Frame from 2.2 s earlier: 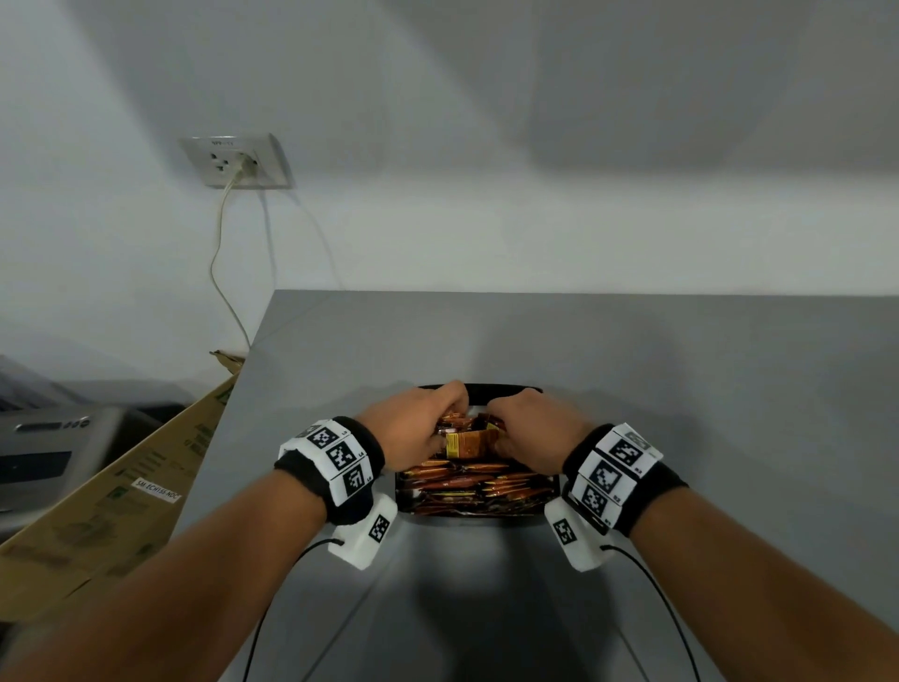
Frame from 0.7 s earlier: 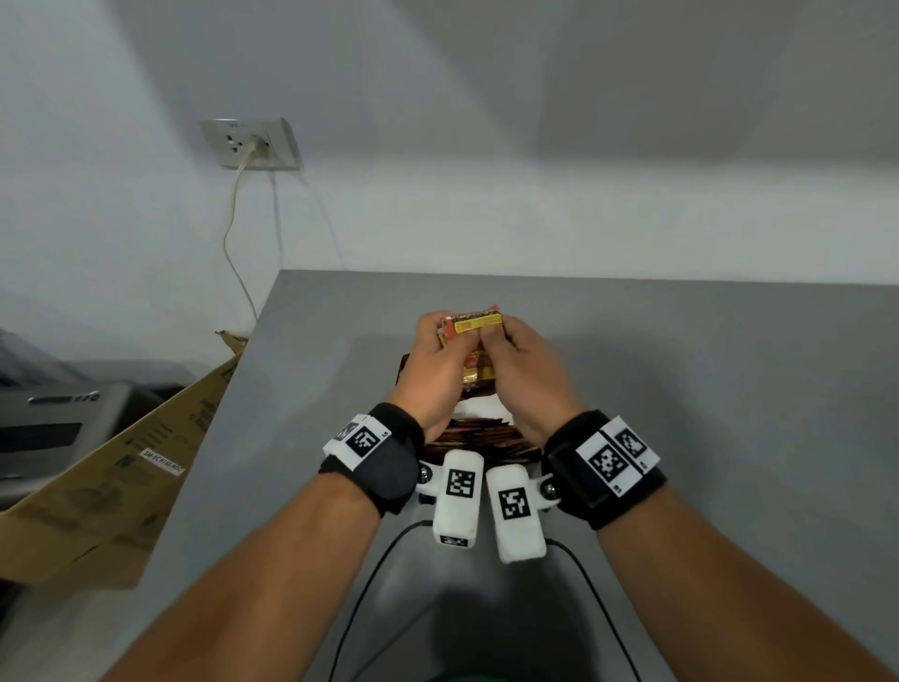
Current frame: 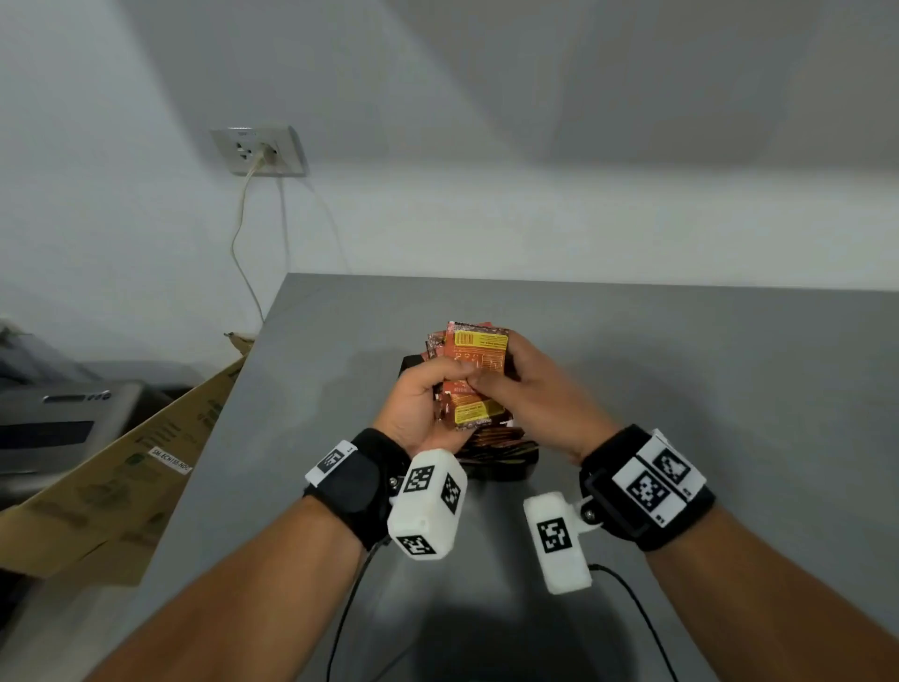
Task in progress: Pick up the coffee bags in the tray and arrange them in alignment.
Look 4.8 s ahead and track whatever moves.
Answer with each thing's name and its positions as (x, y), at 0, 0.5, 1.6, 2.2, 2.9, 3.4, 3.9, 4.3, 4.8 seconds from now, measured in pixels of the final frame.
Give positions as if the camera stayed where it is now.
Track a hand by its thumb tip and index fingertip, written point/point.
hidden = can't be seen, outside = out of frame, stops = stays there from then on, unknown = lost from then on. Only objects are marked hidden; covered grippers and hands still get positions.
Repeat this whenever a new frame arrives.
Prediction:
stack of orange coffee bags: (472, 373) (462, 387) (438, 378) (443, 384) (449, 384) (450, 382) (455, 369) (432, 374) (453, 365)
left hand: (478, 367)/(501, 345) (482, 388)/(501, 360) (445, 354)/(457, 344) (453, 360)/(452, 338) (458, 361)/(450, 333) (445, 374)/(469, 358) (463, 386)/(447, 340) (437, 377)/(443, 337) (436, 371)/(456, 344)
right hand: (463, 368)/(462, 338) (457, 441)/(446, 336) (467, 389)/(470, 376) (458, 385)/(469, 370) (466, 378)/(471, 363) (472, 360)/(476, 346) (477, 359)/(475, 337) (497, 345)/(485, 329) (490, 352)/(478, 334)

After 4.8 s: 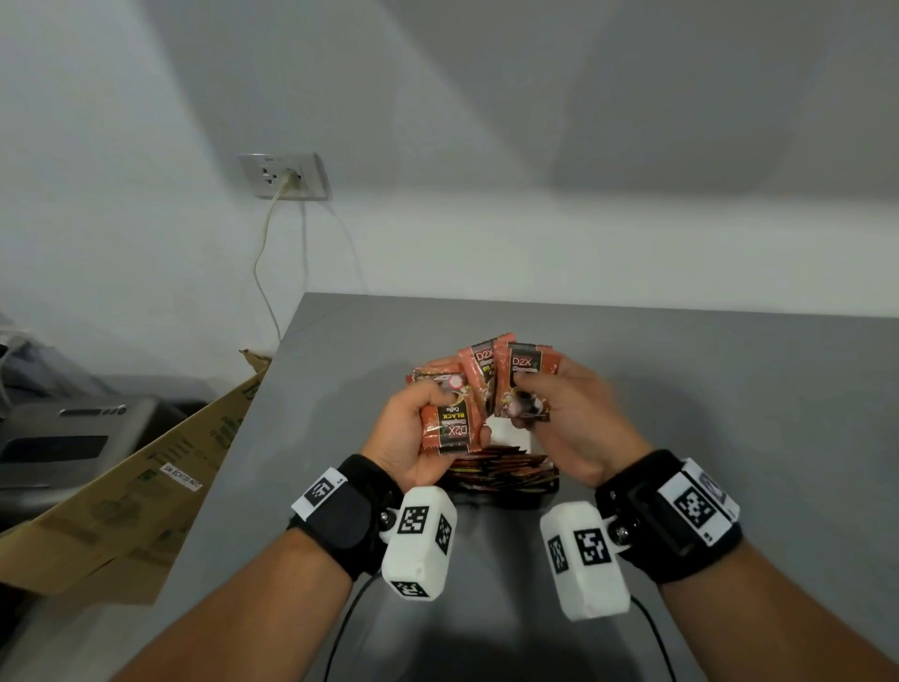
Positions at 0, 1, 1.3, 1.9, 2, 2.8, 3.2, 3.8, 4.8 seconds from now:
stack of orange coffee bags: (476, 392) (474, 398) (479, 379) (451, 392) (451, 391) (480, 381) (478, 387) (480, 388) (483, 378)
left hand: (460, 399)/(478, 371) (472, 390)/(466, 367) (466, 398)/(464, 350) (455, 390)/(462, 343) (463, 390)/(462, 342) (479, 406)/(469, 353) (460, 392)/(466, 351) (453, 362)/(472, 378) (467, 389)/(462, 346)
right hand: (513, 380)/(502, 361) (504, 386)/(494, 371) (510, 355)/(499, 341) (534, 345)/(519, 338) (537, 348)/(520, 339) (520, 353)/(499, 344) (517, 361)/(500, 354) (517, 360)/(504, 344) (509, 362)/(494, 351)

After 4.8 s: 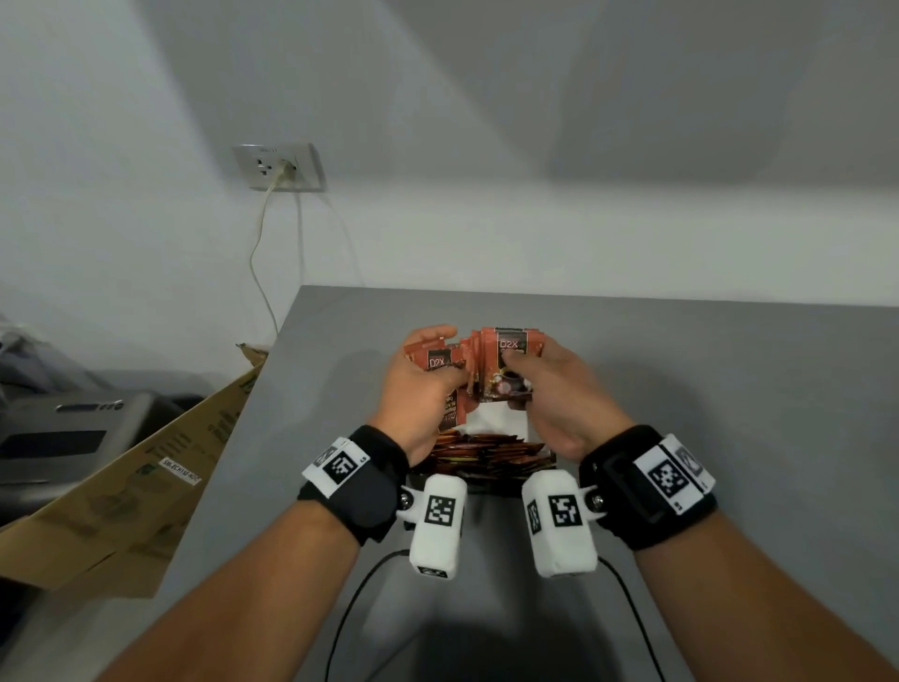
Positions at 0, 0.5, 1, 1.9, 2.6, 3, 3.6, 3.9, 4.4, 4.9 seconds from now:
stack of orange coffee bags: (480, 367) (487, 384) (486, 389) (498, 384) (488, 389) (511, 382) (497, 390) (497, 388) (498, 398) (491, 405)
left hand: (465, 378)/(459, 336) (464, 383)/(460, 351) (468, 398)/(450, 344) (452, 388)/(470, 356) (484, 383)/(477, 364) (467, 394)/(470, 366) (466, 401)/(468, 371) (458, 403)/(475, 381) (481, 402)/(471, 372) (470, 379)/(471, 368)
right hand: (506, 351)/(491, 340) (529, 371)/(505, 361) (516, 381)/(496, 372) (535, 365)/(512, 357) (503, 381)/(480, 373) (543, 370)/(520, 359) (514, 381)/(490, 378) (518, 376)/(494, 371) (517, 389)/(495, 378) (504, 396)/(480, 389)

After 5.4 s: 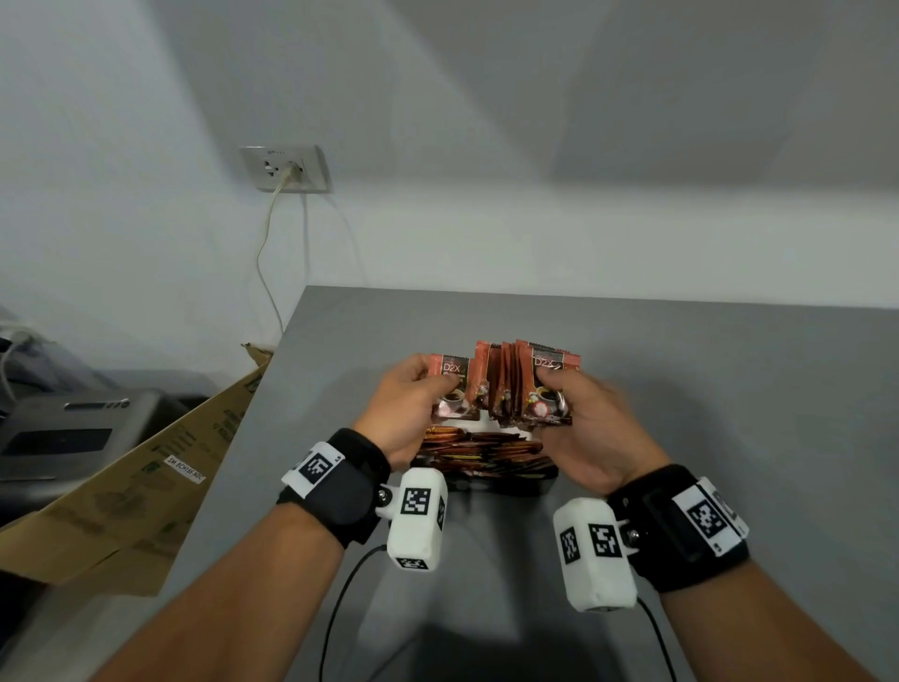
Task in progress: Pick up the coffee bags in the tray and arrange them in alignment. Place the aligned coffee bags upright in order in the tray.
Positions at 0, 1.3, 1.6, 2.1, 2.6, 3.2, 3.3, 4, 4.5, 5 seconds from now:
stack of orange coffee bags: (508, 382) (475, 402) (470, 406) (453, 392) (405, 389) (401, 399) (403, 400) (426, 393) (416, 384) (387, 391)
orange coffee bag: hidden hidden hidden hidden (512, 332) (522, 378) (523, 379) hidden hidden (514, 384)
orange coffee bag: hidden hidden hidden hidden hidden hidden hidden hidden (448, 382) (484, 374)
left hand: (455, 380)/(461, 373) (508, 385)/(515, 372) (495, 403)/(509, 385) (476, 383)/(485, 352) (416, 372)/(425, 350) (412, 385)/(425, 369) (416, 387)/(425, 370) (444, 385)/(449, 354) (444, 363)/(448, 347) (405, 375)/(401, 356)
right hand: (533, 374)/(507, 366) (464, 466)/(452, 373) (461, 457)/(443, 376) (481, 392)/(468, 357) (535, 332)/(532, 331) (539, 369)/(535, 375) (540, 368)/(536, 375) (474, 361)/(467, 347) (465, 352)/(462, 351) (508, 356)/(496, 364)

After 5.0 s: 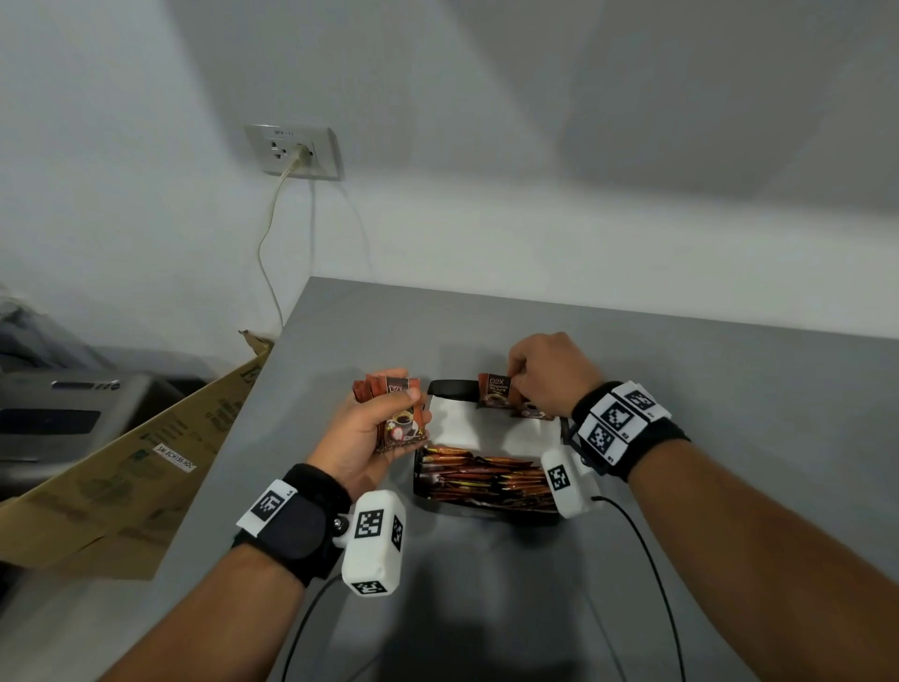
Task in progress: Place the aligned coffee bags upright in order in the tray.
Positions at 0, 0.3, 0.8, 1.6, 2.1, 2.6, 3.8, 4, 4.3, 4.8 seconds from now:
stack of orange coffee bags: (395, 412) (396, 416) (399, 419) (429, 405) (372, 401) (371, 412) (437, 387) (415, 392) (412, 405) (414, 408)
orange coffee bag: hidden hidden hidden (447, 408) (458, 378) (452, 392) stops
orange coffee bag: hidden hidden hidden hidden hidden hidden (498, 367) (536, 396) (536, 408) (534, 410)
left hand: (415, 396)/(411, 372) (418, 402)/(415, 379) (421, 403)/(419, 383) (452, 397)/(454, 361) (393, 384)/(383, 369) (394, 393)/(387, 378) (476, 376)/(463, 345) (444, 382)/(437, 351) (443, 397)/(440, 373) (435, 401)/(442, 379)
right hand: (526, 376)/(512, 382) (518, 382)/(508, 388) (522, 380)/(508, 388) (458, 394)/(448, 375) (485, 359)/(474, 366) (476, 379)/(464, 382) (527, 350)/(524, 349) (562, 377)/(555, 378) (565, 397)/(556, 401) (559, 393)/(554, 397)

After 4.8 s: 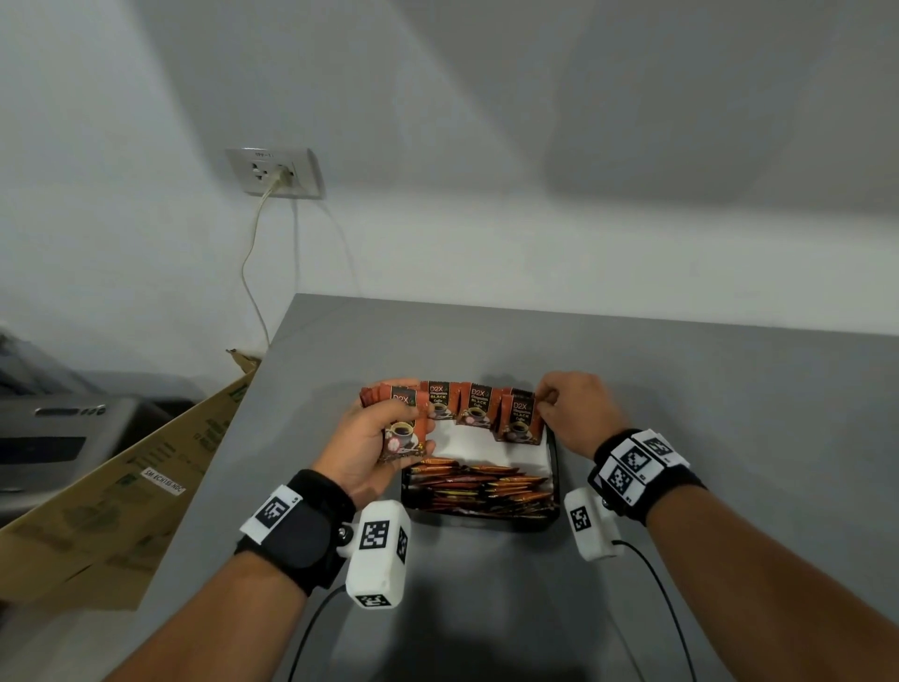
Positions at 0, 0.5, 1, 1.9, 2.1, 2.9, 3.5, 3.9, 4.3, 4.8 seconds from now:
stack of orange coffee bags: (399, 419) (438, 405) (386, 408) (406, 412) (415, 407) (365, 416) (387, 415) (372, 400) (366, 412) (376, 416)
orange coffee bag: hidden hidden hidden hidden hidden hidden hidden (435, 391) (436, 410) (435, 408)
left hand: (419, 412)/(426, 389) (471, 422)/(464, 377) (412, 396)/(403, 379) (435, 423)/(430, 380) (449, 421)/(434, 371) (384, 400)/(375, 380) (396, 427)/(391, 384) (406, 397)/(393, 369) (377, 417)/(381, 375) (382, 420)/(387, 381)
right hand: (543, 399)/(539, 403) (475, 382)/(466, 375) (491, 388)/(477, 392) (476, 374)/(466, 370) (441, 383)/(435, 379) (461, 385)/(452, 394) (459, 374)/(451, 377) (453, 367)/(444, 369) (457, 397)/(444, 402) (457, 393)/(444, 391)

